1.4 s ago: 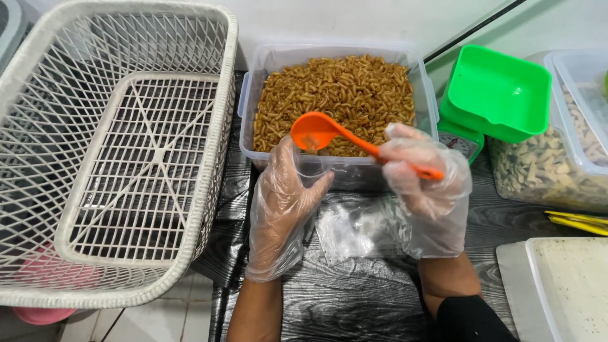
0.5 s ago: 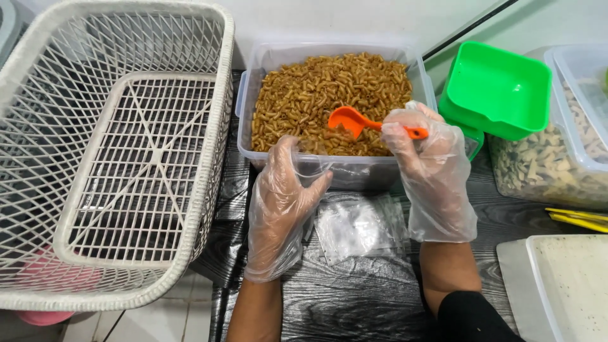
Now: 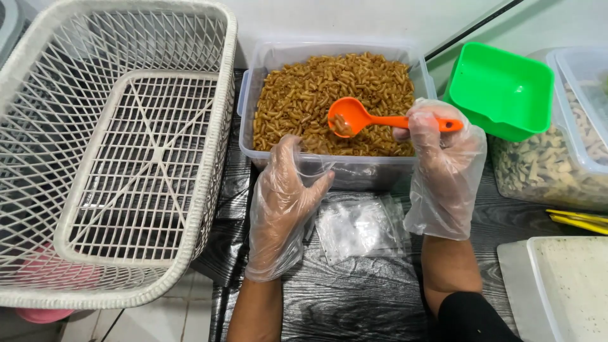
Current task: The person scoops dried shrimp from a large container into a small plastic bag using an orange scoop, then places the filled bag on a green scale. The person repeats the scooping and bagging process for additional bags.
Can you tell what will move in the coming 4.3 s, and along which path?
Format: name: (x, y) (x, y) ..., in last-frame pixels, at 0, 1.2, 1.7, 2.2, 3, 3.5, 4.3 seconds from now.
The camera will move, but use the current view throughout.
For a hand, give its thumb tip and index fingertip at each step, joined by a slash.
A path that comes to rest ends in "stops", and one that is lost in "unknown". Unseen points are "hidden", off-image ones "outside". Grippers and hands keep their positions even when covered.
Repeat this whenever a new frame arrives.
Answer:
orange scoop: (378, 121) (410, 108) (376, 130) (375, 130) (353, 146) (342, 154) (405, 124)
left hand: (334, 177)/(299, 138) (333, 172)/(298, 138) (334, 177)/(300, 138) (333, 177)/(300, 137) (334, 176)/(297, 131) (327, 176)/(291, 126) (331, 173)/(297, 138)
right hand: (411, 113)/(408, 121) (418, 114)/(413, 119) (387, 126)/(387, 139) (403, 148)/(407, 137) (369, 188)/(373, 172) (370, 206)/(358, 180) (420, 115)/(416, 132)

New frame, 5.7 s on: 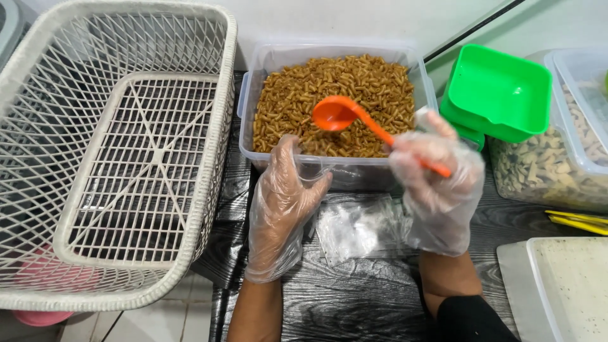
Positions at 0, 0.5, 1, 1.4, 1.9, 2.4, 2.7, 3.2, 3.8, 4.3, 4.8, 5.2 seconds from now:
orange scoop: (371, 123) (399, 98) (373, 129) (355, 139) (372, 129) (347, 151) (375, 124) (389, 123) (363, 135) (362, 139) (378, 131) (414, 136)
right hand: (391, 156)/(397, 150) (402, 103)/(401, 106) (387, 121)/(385, 137) (372, 135)/(373, 142) (401, 117)/(400, 129) (365, 189)/(367, 171) (390, 160)/(396, 150) (391, 130)/(396, 131) (387, 121)/(386, 131) (382, 168)/(385, 152) (406, 162)/(406, 162) (423, 132)/(429, 158)

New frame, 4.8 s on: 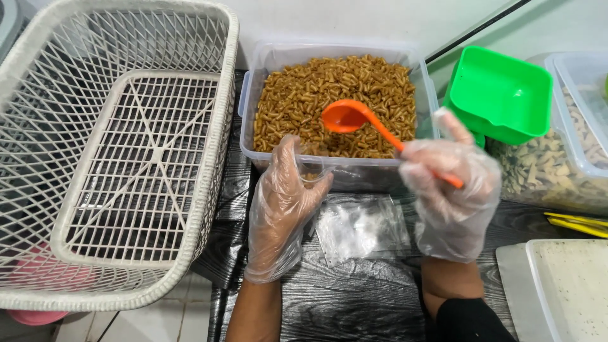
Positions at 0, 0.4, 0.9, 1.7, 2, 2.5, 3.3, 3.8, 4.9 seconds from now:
orange scoop: (382, 130) (417, 136) (373, 142) (355, 149) (366, 141) (378, 127) (383, 129) (355, 152) (378, 140)
right hand: (410, 162)/(409, 162) (426, 132)/(432, 159) (392, 138)/(391, 156) (376, 186)/(381, 173) (392, 174)/(392, 166) (382, 134)/(383, 137) (411, 129)/(419, 133) (380, 188)/(383, 185) (398, 131)/(406, 140)

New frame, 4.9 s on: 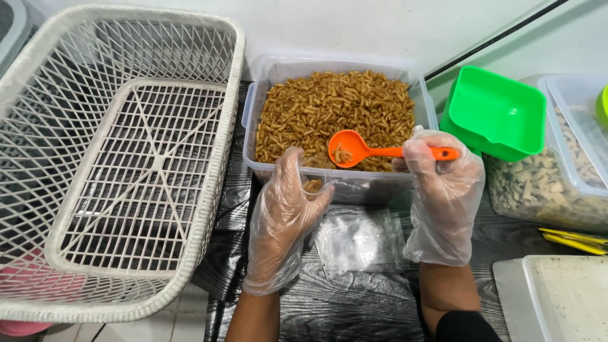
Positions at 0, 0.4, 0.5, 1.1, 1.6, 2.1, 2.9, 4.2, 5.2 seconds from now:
orange scoop: (380, 152) (378, 152) (369, 159) (397, 109) (362, 129) (366, 151) (375, 146) (379, 140) (374, 120)
right hand: (399, 143)/(407, 152) (401, 177)/(407, 167) (386, 193)/(392, 179) (400, 134)/(399, 128) (379, 143)/(376, 140) (394, 147)/(387, 151) (417, 156)/(405, 150) (411, 135)/(403, 146) (386, 144)/(382, 134)

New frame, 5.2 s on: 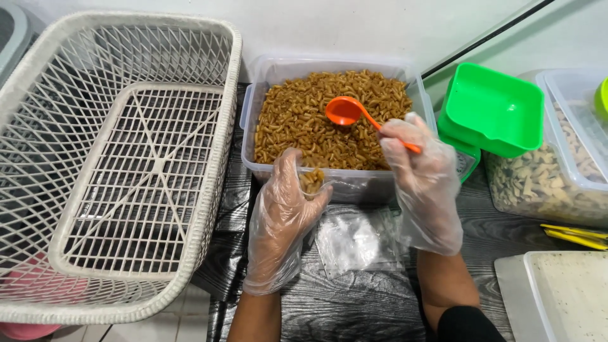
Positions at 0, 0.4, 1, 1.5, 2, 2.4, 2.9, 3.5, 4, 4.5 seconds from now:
orange scoop: (369, 118) (347, 138) (371, 134) (356, 158) (370, 122) (369, 138) (372, 152) (360, 155) stops
small clear plastic bag: (311, 181) (311, 180) (310, 180) (311, 181) (302, 181) (298, 208) (300, 191) (303, 211) (329, 217) (337, 227)
stack of empty clear plastic bags: (358, 241) (358, 241) (358, 241) (358, 241) (358, 241) (358, 241) (358, 241) (373, 257) (436, 254) (423, 303)
left hand: (329, 188)/(302, 151) (327, 190)/(301, 152) (327, 191)/(301, 153) (328, 187)/(300, 146) (325, 190)/(299, 158) (306, 191)/(291, 155) (332, 195)/(300, 157) (331, 217)/(299, 186) (351, 220)/(323, 194) (357, 253)/(339, 205)
right hand: (382, 142)/(377, 132) (363, 151)/(359, 144) (421, 121)/(410, 128) (392, 186)/(387, 175) (381, 144)/(382, 135) (381, 146)/(378, 146) (394, 161)/(398, 152) (311, 265)/(314, 242) (369, 245)/(366, 231) (344, 245)/(348, 236)

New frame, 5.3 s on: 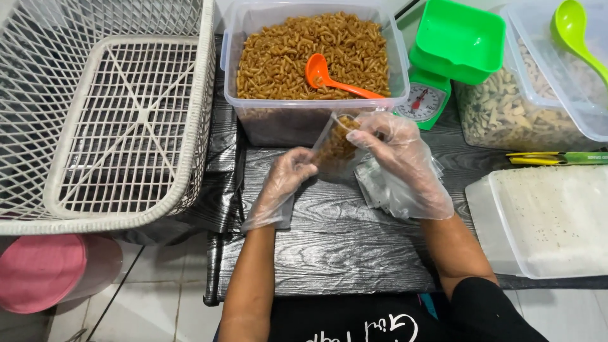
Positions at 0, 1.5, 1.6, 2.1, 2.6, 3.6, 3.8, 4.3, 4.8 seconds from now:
small clear plastic bag: (335, 145) (335, 125) (336, 125) (340, 123) (337, 128) (338, 130) (334, 137) (329, 148) (325, 152)
left hand: (320, 170)/(316, 154) (299, 144)/(296, 142) (299, 144)/(295, 143) (302, 143)/(301, 144) (301, 145)/(299, 150) (305, 146)/(304, 143) (308, 156)/(307, 148) (326, 178)/(322, 150) (336, 173)/(323, 140)
right hand: (348, 134)/(360, 142) (363, 112)/(371, 121) (365, 111)/(373, 120) (368, 107)/(376, 113) (365, 112)/(372, 118) (369, 113)/(375, 119) (358, 121)/(362, 128) (342, 140)/(340, 140) (343, 151)/(344, 122)

